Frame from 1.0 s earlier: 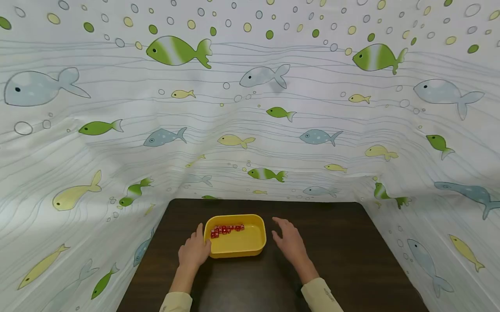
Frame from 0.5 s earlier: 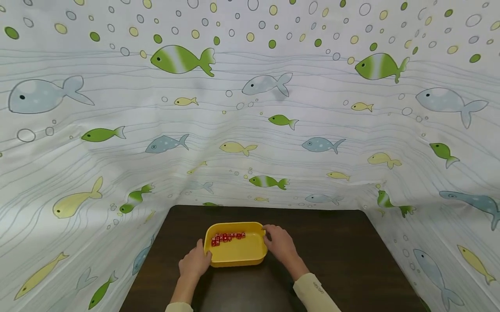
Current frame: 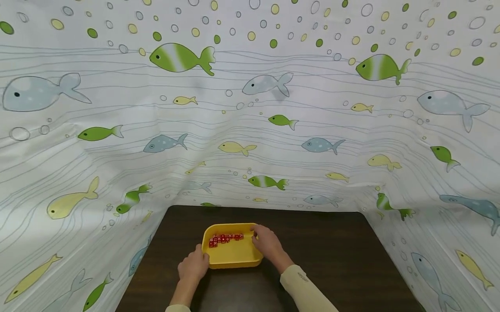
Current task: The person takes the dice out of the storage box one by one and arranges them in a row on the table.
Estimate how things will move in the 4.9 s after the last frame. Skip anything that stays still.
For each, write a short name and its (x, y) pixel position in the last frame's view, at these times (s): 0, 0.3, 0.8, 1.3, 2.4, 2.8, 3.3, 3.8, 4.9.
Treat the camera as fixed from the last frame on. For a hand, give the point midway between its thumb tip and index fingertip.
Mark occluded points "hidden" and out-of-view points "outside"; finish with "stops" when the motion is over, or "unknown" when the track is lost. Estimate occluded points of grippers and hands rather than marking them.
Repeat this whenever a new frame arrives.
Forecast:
red die: (241, 237) (241, 237) (241, 237) (242, 237) (250, 231) (260, 224) (272, 229) (273, 233) (271, 238)
right hand: (247, 238) (240, 238) (238, 237) (235, 241) (242, 237) (253, 229) (264, 233) (265, 237) (265, 241)

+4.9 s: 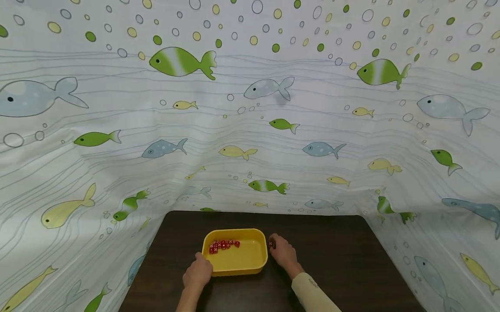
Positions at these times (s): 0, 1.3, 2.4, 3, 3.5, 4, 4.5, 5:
red die: (237, 244) (237, 244) (237, 243) (240, 240) (246, 235) (260, 230) (271, 230) (278, 233)
right hand: (266, 247) (236, 241) (231, 249) (233, 245) (240, 238) (253, 235) (265, 234) (273, 237)

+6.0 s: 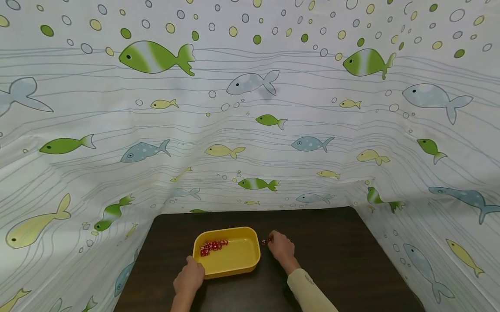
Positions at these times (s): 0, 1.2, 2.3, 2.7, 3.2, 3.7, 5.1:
red die: (226, 242) (226, 242) (226, 242) (226, 242) (225, 242) (227, 243) (249, 228)
right hand: (266, 243) (254, 230) (224, 243) (220, 246) (220, 247) (221, 248) (241, 232)

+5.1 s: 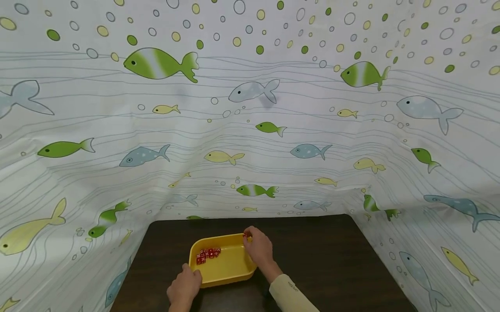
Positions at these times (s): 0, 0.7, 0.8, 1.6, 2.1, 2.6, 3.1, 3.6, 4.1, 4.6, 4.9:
red die: (247, 234) (269, 232) (271, 234) (275, 245) (272, 246) stops
right hand: (239, 238) (262, 235) (265, 236) (269, 248) (267, 250) (265, 250) (265, 249) (254, 238) (227, 242) (216, 253) (214, 254)

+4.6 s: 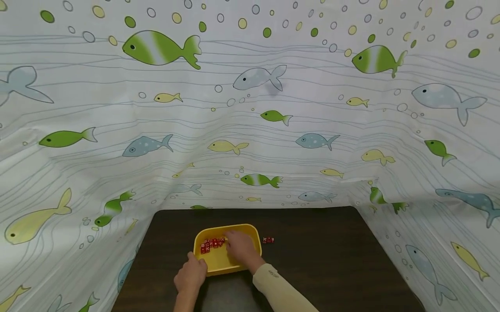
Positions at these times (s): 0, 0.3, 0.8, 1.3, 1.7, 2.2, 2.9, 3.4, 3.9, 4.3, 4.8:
red die: (223, 240) (223, 240) (224, 241) (225, 241) (226, 242) (227, 239) (237, 230) (248, 225) (264, 222) (274, 222) (280, 228)
right hand: (220, 243) (218, 244) (218, 247) (219, 246) (220, 249) (220, 245) (229, 236) (240, 229) (257, 224) (266, 224) (273, 230)

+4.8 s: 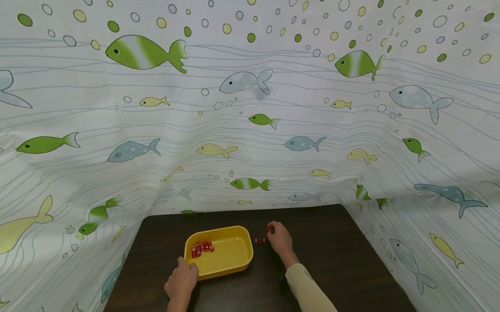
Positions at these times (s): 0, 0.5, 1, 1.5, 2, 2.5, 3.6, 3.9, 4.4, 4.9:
red die: (270, 229) (273, 235) (270, 237) (269, 237) (268, 238) hidden (267, 239) stops
right hand: (264, 231) (267, 239) (265, 239) (264, 239) (262, 241) (259, 232) (218, 241) (213, 244) (209, 246) (208, 247)

